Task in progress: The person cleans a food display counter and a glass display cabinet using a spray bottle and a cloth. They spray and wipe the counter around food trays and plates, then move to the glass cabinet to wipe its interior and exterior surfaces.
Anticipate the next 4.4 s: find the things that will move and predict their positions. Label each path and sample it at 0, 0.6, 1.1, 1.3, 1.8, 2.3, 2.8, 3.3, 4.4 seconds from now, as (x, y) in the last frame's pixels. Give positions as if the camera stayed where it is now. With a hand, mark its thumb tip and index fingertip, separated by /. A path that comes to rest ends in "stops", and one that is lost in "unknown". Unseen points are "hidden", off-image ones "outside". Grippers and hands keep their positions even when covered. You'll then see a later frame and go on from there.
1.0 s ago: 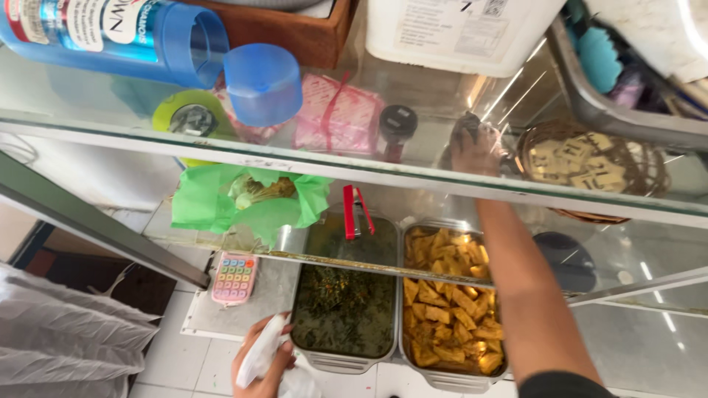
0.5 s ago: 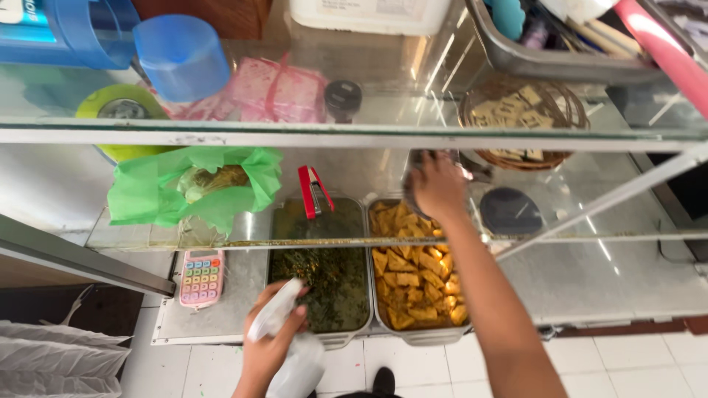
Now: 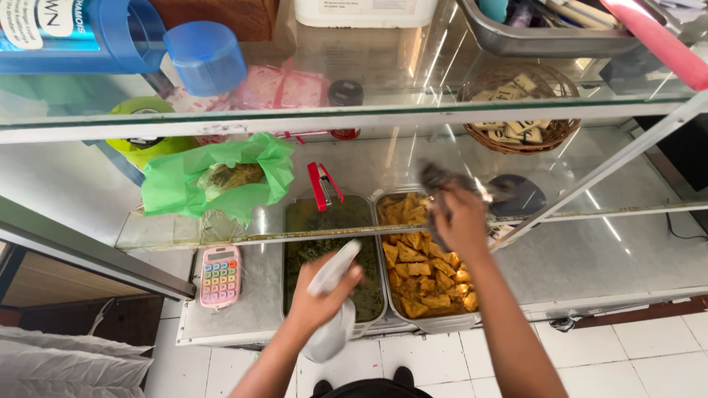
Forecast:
white spray bottle: (331, 310) (357, 244) (358, 256) (353, 270) (318, 318) (329, 319) (329, 310) (300, 288) (290, 282)
dark grey cloth: (448, 197) (486, 269) (500, 256) (505, 198) (430, 121) (417, 119) (507, 184) (414, 197) (427, 115)
left hand: (359, 271)/(358, 266) (415, 203)/(404, 198) (414, 209)/(401, 206) (401, 218)/(397, 213) (336, 285)/(338, 277) (346, 289)/(348, 283) (347, 282)/(352, 269) (310, 264)/(319, 245) (300, 245)/(310, 223)
right hand: (436, 206)/(444, 194) (498, 260)/(494, 260) (520, 243)/(512, 239) (516, 206)/(511, 196) (405, 124)/(414, 102) (394, 124)/(403, 98) (463, 179)/(476, 160) (393, 210)/(398, 185) (403, 106)/(427, 85)

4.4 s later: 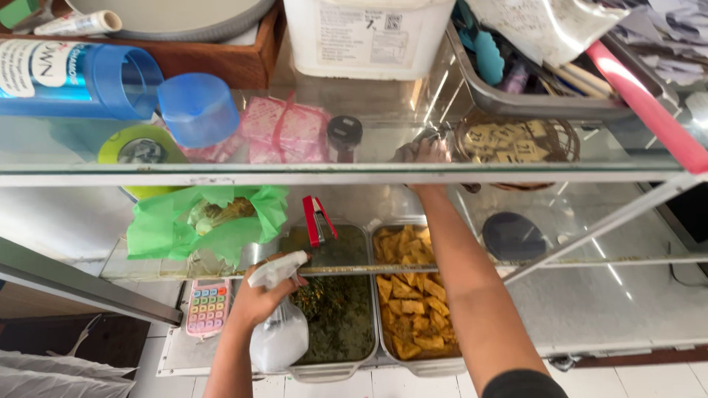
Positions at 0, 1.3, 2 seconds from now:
dark grey cloth: (426, 153) (406, 170) (469, 240)
right hand: (403, 143)/(427, 123) (384, 163)/(396, 150) (448, 241)/(460, 216)

